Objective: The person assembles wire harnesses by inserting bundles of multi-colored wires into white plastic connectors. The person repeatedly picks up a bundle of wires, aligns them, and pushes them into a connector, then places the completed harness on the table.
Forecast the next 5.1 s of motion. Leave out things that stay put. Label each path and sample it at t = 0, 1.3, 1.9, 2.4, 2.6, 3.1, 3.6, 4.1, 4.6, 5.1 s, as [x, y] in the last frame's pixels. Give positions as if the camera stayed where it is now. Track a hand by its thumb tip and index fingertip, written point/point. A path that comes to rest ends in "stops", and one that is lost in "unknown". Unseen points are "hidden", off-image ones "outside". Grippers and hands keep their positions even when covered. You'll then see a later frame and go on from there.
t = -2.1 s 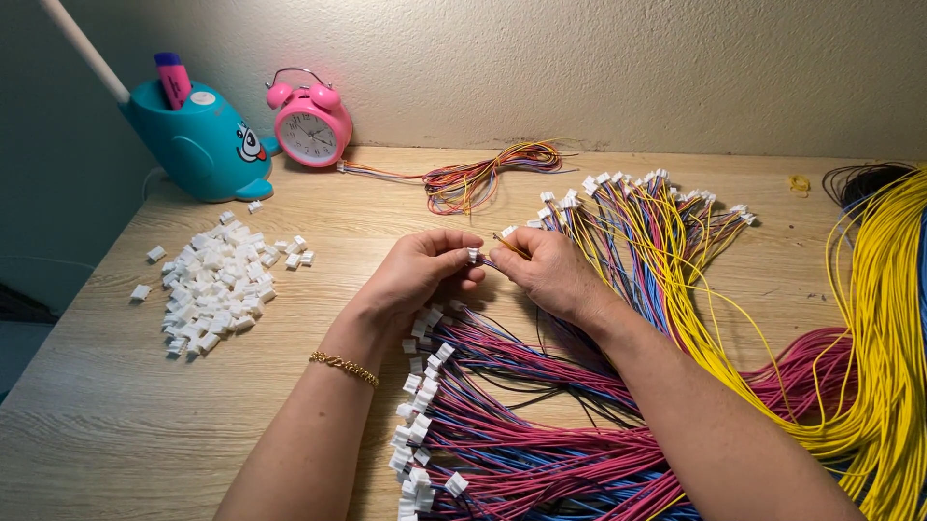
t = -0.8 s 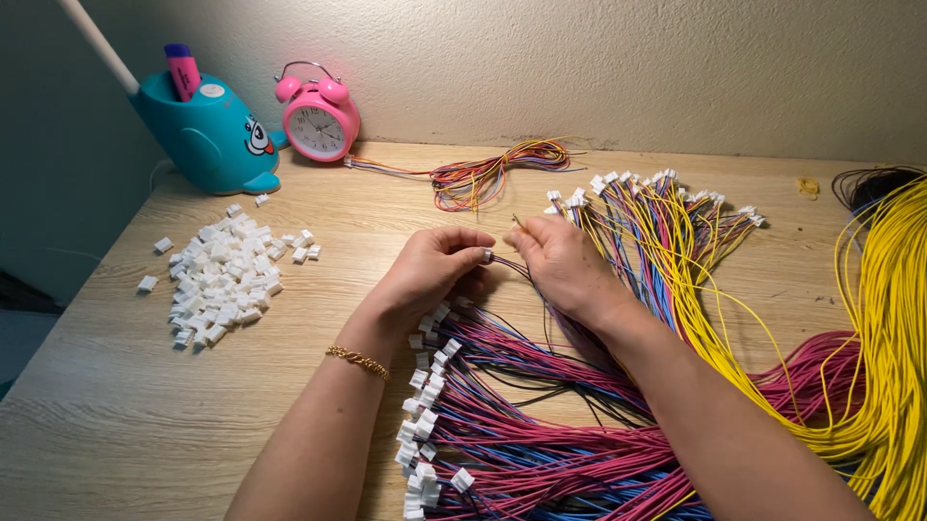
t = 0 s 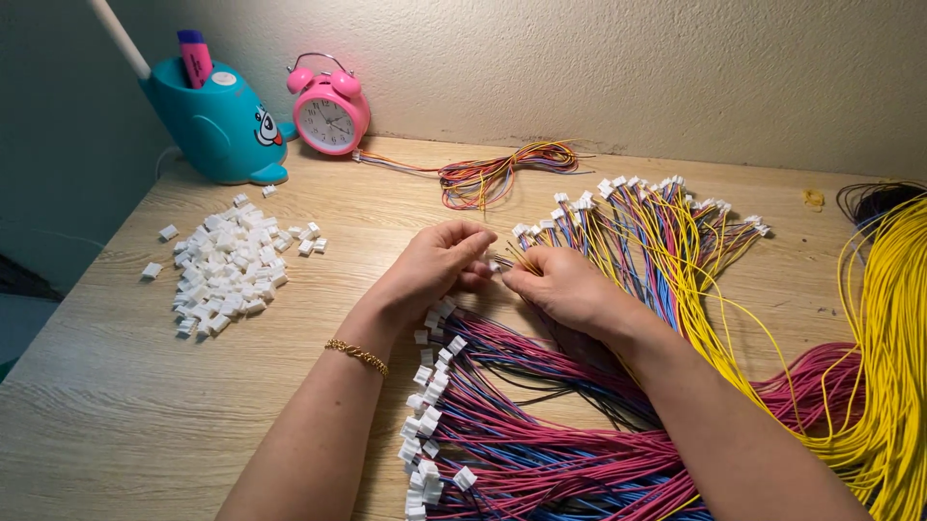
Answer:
wire harness with white connector: [495, 266] [503, 266] [501, 266] [505, 266] [504, 267] [504, 264] [502, 265] [476, 279] [557, 216] [550, 212]
single yellow wire: [521, 258] hidden hidden hidden hidden hidden hidden hidden [562, 199] [536, 211]
left hand: [490, 236]/[497, 235] [506, 255]/[504, 256] [496, 254]/[503, 253] [497, 257]/[504, 251] [499, 257]/[505, 251] [498, 255]/[506, 249] [499, 255]/[504, 249] [500, 252]/[503, 237] [505, 259]/[501, 263] [480, 257]/[472, 261]
right hand: [505, 278]/[515, 289] [510, 261]/[512, 257] [517, 275]/[521, 278] [517, 273]/[521, 274] [514, 273]/[519, 274] [514, 263]/[519, 267] [508, 262]/[511, 266] [478, 274]/[466, 283] [562, 209]/[554, 213] [539, 224]/[527, 224]

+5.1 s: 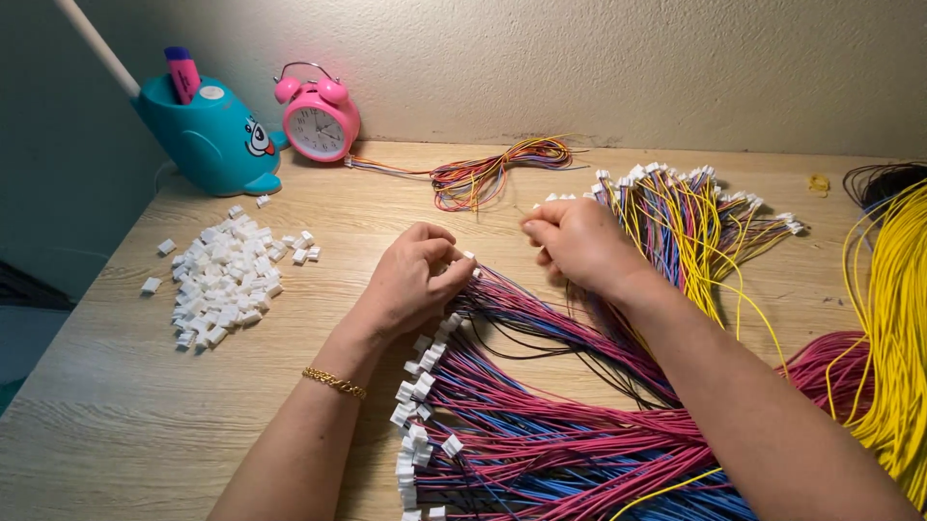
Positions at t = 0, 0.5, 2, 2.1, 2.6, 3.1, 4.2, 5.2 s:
wire harness with white connector: [472, 266] [471, 259] [480, 244] [480, 243] [483, 245] [480, 244] [504, 234] [504, 234]
single yellow wire: [526, 213] [497, 244] [493, 248] [492, 247] [493, 246] [490, 249] hidden hidden
left hand: [469, 262]/[463, 266] [466, 257]/[470, 249] [479, 243]/[488, 231] [479, 242]/[487, 230] [484, 242]/[491, 229] [482, 241]/[490, 229] [473, 250]/[483, 221] [493, 261]/[499, 250]
right hand: [529, 226]/[518, 226] [505, 255]/[501, 249] [501, 242]/[502, 253] [502, 243]/[503, 254] [504, 245]/[508, 257] [503, 248]/[506, 258] [500, 284]/[507, 282] [548, 417]/[552, 412]

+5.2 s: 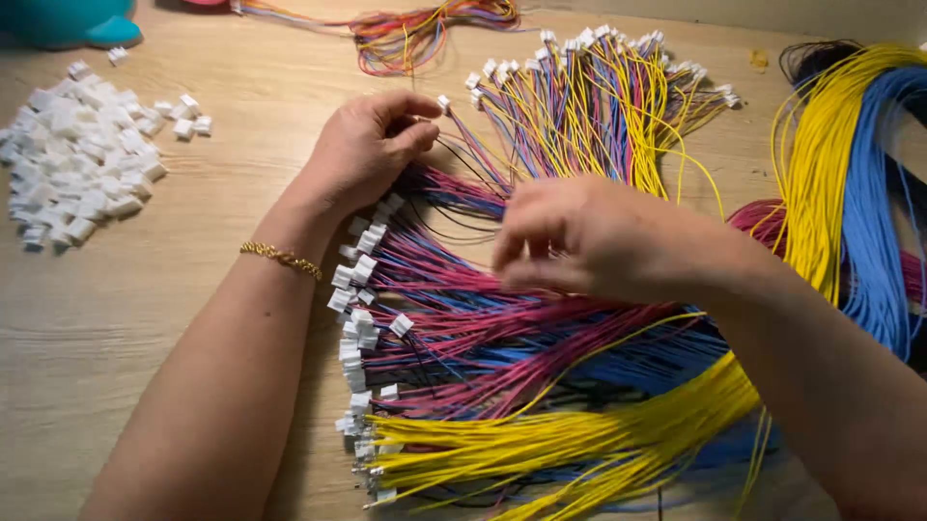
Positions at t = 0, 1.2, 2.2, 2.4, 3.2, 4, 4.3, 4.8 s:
small bunch of yellow wires: hidden [537, 313] [450, 286] [443, 287] [471, 137] [462, 171] [425, 172] [479, 94]
right hand: [503, 287]/[507, 283] [550, 348]/[527, 342] [440, 328]/[464, 308] [444, 314]/[451, 305] [464, 150]/[485, 194] [465, 184]/[477, 199] [427, 180]/[442, 193] [454, 104]/[473, 132]

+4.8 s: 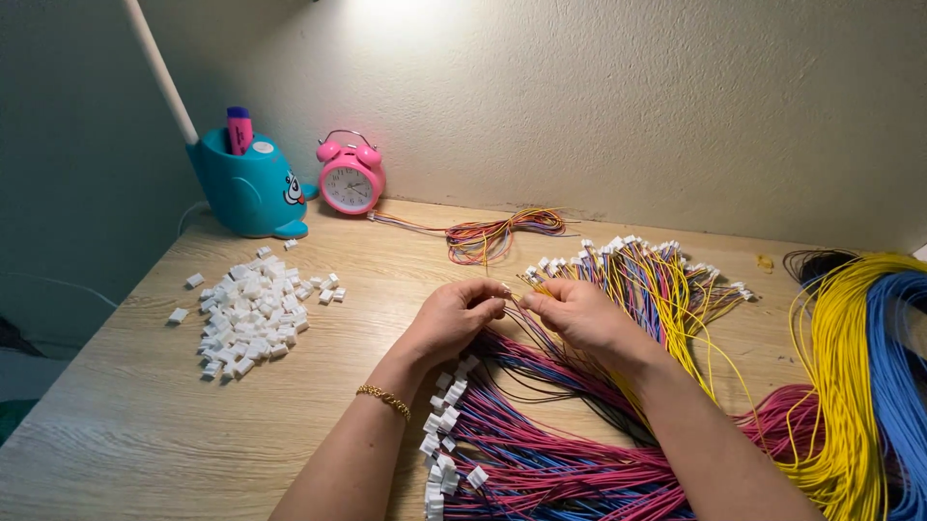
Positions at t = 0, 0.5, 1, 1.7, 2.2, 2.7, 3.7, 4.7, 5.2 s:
right hand: [522, 293]/[534, 313] [517, 314]/[518, 307] [522, 304]/[525, 306] [526, 307]/[532, 312] [525, 308]/[530, 313] stops

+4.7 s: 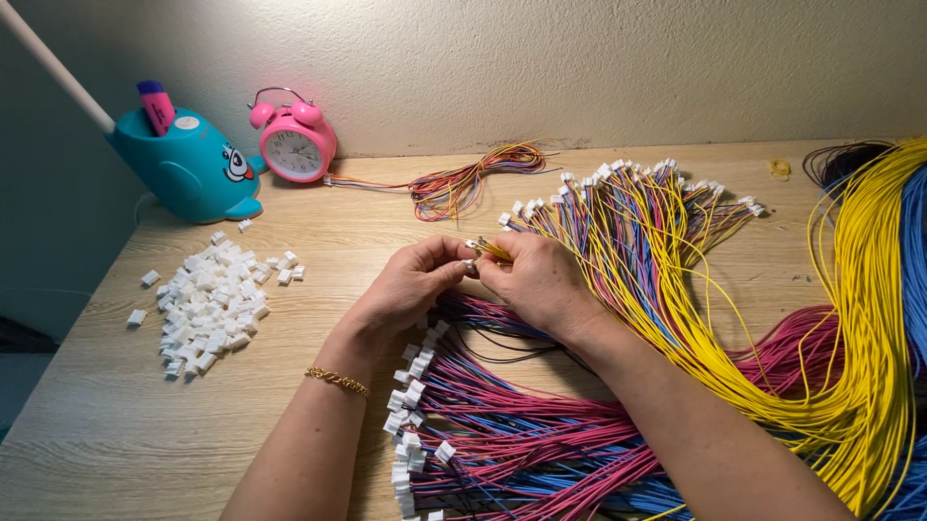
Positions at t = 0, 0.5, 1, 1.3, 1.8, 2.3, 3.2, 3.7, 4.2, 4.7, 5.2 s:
wire harness with white connector: [471, 266] [466, 263] [467, 263] [465, 265] [469, 260] [467, 254] hidden hidden [475, 241] stops
left hand: [469, 266]/[474, 256] [475, 263]/[483, 251] [473, 260]/[482, 248] [472, 262]/[480, 251] [472, 259]/[479, 251] [463, 259]/[475, 234] [453, 260]/[467, 238] [464, 250]/[468, 249] [449, 251]/[469, 248] [452, 254]/[465, 243] [456, 257]/[469, 245]
right hand: [482, 264]/[490, 270] [480, 264]/[489, 270] [481, 261]/[488, 265] [484, 261]/[496, 267] [496, 244]/[498, 261] [480, 266]/[477, 278] stops

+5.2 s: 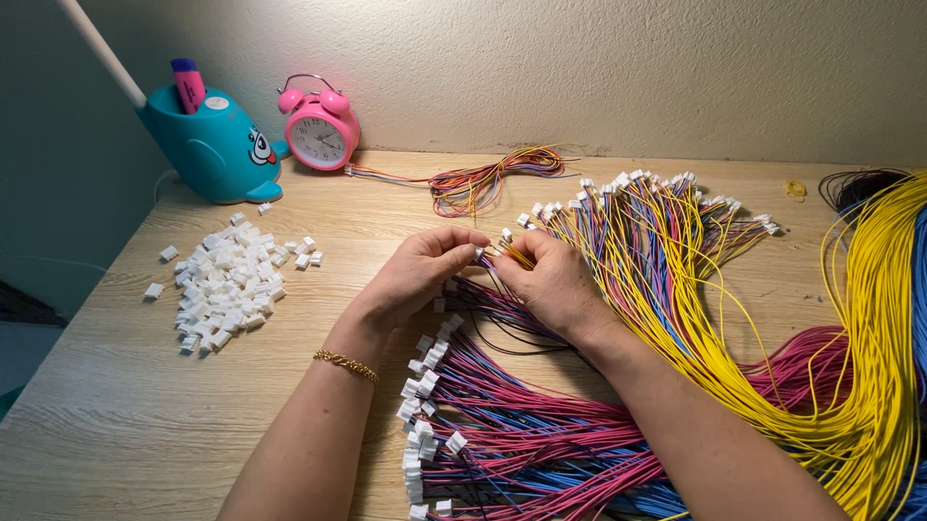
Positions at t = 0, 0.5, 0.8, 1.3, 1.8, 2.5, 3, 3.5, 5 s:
wire harness with white connector: hidden hidden hidden hidden [459, 267] [471, 255] [475, 259] [481, 254] [483, 255]
small bunch of yellow wires: [516, 255] [512, 248] [511, 232] [497, 260] [499, 260] [504, 253] [505, 255] [500, 243] [493, 253]
left hand: [475, 252]/[488, 240] [484, 248]/[496, 237] [487, 249]/[495, 238] [463, 239]/[476, 226] [453, 270]/[473, 257] [471, 263]/[485, 243] [477, 266]/[487, 246] [482, 257]/[488, 236] [478, 251]/[488, 238]
right hand: [500, 261]/[506, 263] [502, 261]/[500, 259] [504, 241]/[502, 236] [494, 270]/[485, 264] [494, 274]/[491, 271] [496, 268]/[494, 268] [497, 270]/[496, 270] [502, 250]/[494, 246] [496, 261]/[487, 256]

